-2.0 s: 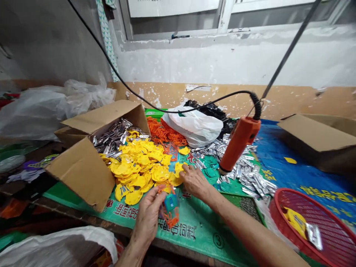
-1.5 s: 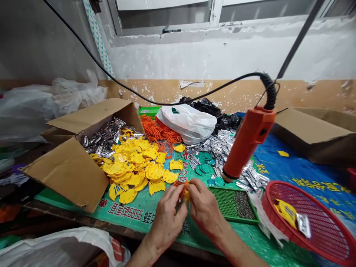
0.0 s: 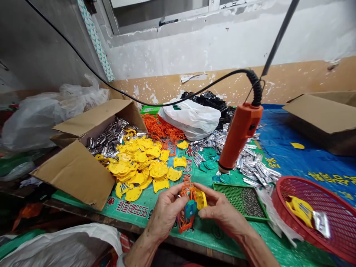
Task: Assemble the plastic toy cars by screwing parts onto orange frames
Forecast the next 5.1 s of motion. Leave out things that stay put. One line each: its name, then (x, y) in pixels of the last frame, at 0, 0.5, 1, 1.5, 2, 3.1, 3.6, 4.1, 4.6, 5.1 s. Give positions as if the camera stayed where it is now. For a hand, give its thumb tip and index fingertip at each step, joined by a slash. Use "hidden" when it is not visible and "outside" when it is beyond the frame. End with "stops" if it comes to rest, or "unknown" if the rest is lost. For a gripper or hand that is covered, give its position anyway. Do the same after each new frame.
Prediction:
orange toy car frame with teal roof: (187, 208) (189, 191) (190, 193) (189, 194) (191, 193) (193, 228) (195, 234) (193, 234) (194, 239) (197, 238)
yellow plastic car hood: (200, 199) (213, 199) (212, 201) (210, 201) (210, 202) (197, 195) (199, 201) (199, 204) (201, 204) (203, 204)
left hand: (189, 196)/(193, 186) (196, 209)/(207, 193) (205, 216)/(210, 198) (203, 217)/(211, 199) (202, 217)/(209, 201) (193, 199)/(196, 207) (195, 197)/(205, 207) (197, 200)/(202, 213) (201, 207)/(203, 212) (205, 205)/(206, 210)
right hand: (199, 216)/(191, 184) (208, 221)/(205, 182) (208, 227)/(206, 184) (204, 226)/(206, 185) (205, 227)/(204, 185) (200, 196)/(196, 190) (200, 200)/(200, 198) (201, 206)/(202, 202) (202, 208)/(202, 205) (207, 210)/(207, 203)

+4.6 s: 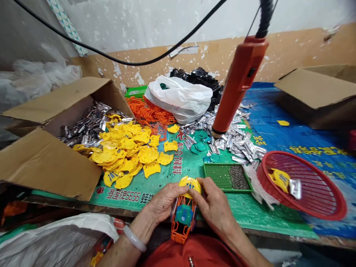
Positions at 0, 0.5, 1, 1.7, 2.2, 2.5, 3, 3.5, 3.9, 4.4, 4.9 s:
orange toy car frame with teal roof: (183, 217) (185, 216) (189, 212) (189, 207) (191, 209) (192, 209) (192, 209) (192, 209) (192, 209) (192, 209) (198, 211)
orange electric screwdriver: (239, 85) (239, 85) (224, 94) (281, 146) (285, 149) (284, 151) (284, 152) (284, 153) (284, 154) (284, 155) (288, 148)
left hand: (189, 188)/(192, 192) (193, 186)/(195, 190) (197, 183)/(199, 192) (196, 182)/(199, 190) (200, 184)/(202, 193) (202, 183)/(204, 192) (201, 185)/(203, 192) (201, 185)/(202, 191) (201, 184)/(203, 191) (200, 183)/(202, 191) (199, 186)/(204, 188)
right hand: (190, 189)/(191, 186) (195, 190)/(195, 183) (206, 112)/(211, 92) (234, 161)/(240, 157) (233, 163)/(240, 158) (234, 164)/(239, 161) (233, 165)/(243, 148) (234, 166)/(241, 156) (233, 166)/(240, 156) (233, 166)/(241, 153) (241, 156)/(252, 139)

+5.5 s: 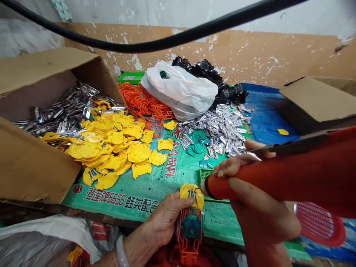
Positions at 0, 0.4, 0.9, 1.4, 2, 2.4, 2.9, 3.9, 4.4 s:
orange toy car frame with teal roof: (190, 230) (190, 230) (189, 231) (188, 232) (184, 222) (186, 219) (188, 219) (187, 219) (188, 224)
yellow plastic car hood: (192, 195) (191, 195) (191, 196) (190, 196) (186, 191) (188, 190) (188, 189) (187, 189) (189, 192)
orange electric screwdriver: (289, 172) (283, 170) (278, 172) (281, 176) (303, 178) (303, 182) (302, 185) (302, 186) (289, 183)
left hand: (199, 201)/(198, 199) (199, 200)/(199, 197) (199, 201)/(200, 194) (200, 201)/(198, 201) (192, 194)/(194, 197) (194, 196)/(196, 199) (193, 194)/(196, 199) (194, 194)/(196, 197) (197, 196)/(196, 201)
right hand: (230, 176)/(252, 148) (218, 176)/(229, 157) (210, 179)/(218, 172) (211, 182)/(225, 160) (250, 178)/(264, 161) (241, 182)/(253, 164) (242, 185)/(255, 165) (240, 184)/(254, 169) (255, 188)/(265, 151)

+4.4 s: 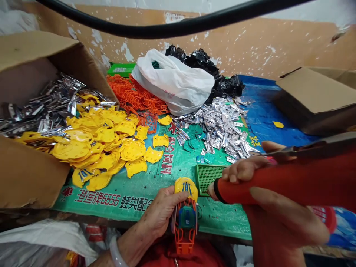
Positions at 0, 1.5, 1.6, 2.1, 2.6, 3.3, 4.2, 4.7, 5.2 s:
orange electric screwdriver: (295, 182) (285, 189) (285, 190) (308, 182) (303, 180) (318, 183) (287, 183) (286, 180) (300, 186)
left hand: (194, 194)/(193, 198) (194, 195)/(192, 196) (193, 194)/(191, 195) (190, 192)/(192, 195) (191, 193)/(193, 197) (189, 195)/(194, 199) (186, 193)/(188, 196) (187, 194)/(187, 201) (186, 195)/(187, 203)
right hand: (258, 187)/(267, 146) (211, 198)/(224, 168) (213, 198)/(228, 166) (251, 184)/(264, 156) (245, 183)/(260, 159) (242, 183)/(255, 168) (225, 193)/(236, 164) (211, 193)/(215, 177) unknown

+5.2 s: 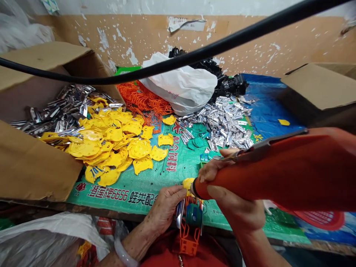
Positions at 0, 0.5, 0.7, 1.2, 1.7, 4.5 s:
orange toy car frame with teal roof: (192, 220) (192, 223) (191, 222) (185, 229) (180, 214) hidden
yellow plastic car hood: (190, 185) (191, 187) (193, 189) (184, 190) (169, 183) hidden
orange electric screwdriver: (298, 172) hidden hidden (295, 134) (261, 86) (261, 86)
left hand: (191, 190)/(192, 198) (191, 190)/(193, 199) (190, 191)/(189, 197) (179, 196)/(182, 196) (164, 190)/(169, 185) (153, 108)/(151, 107)

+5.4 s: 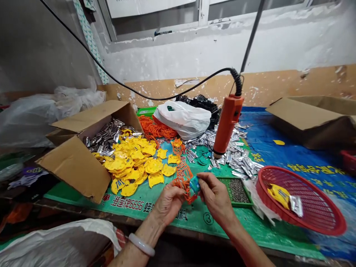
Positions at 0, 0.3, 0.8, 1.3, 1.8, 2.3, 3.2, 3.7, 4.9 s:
orange plastic car frame: (184, 185) (186, 196) (184, 194) (184, 196) (185, 199) (184, 200) (186, 203) (187, 204) (190, 204)
teal plastic car roof: (195, 184) (196, 193) (193, 198) (198, 199) (195, 200) (194, 202) (194, 207) (196, 205) (200, 211)
left hand: (186, 191)/(189, 182) (190, 186)/(189, 185) (194, 193)/(192, 187) (191, 192)/(193, 188) (190, 192)/(194, 188) (191, 193)/(193, 191) (193, 197)/(194, 194) (194, 197)/(196, 193) (203, 214)/(206, 203)
right hand: (199, 179)/(195, 179) (200, 186)/(192, 184) (196, 193)/(192, 195) (196, 206)/(193, 195) (193, 205)/(191, 190) (195, 208)/(189, 194) (195, 211)/(191, 196) (194, 209)/(192, 199) (199, 219)/(202, 195)

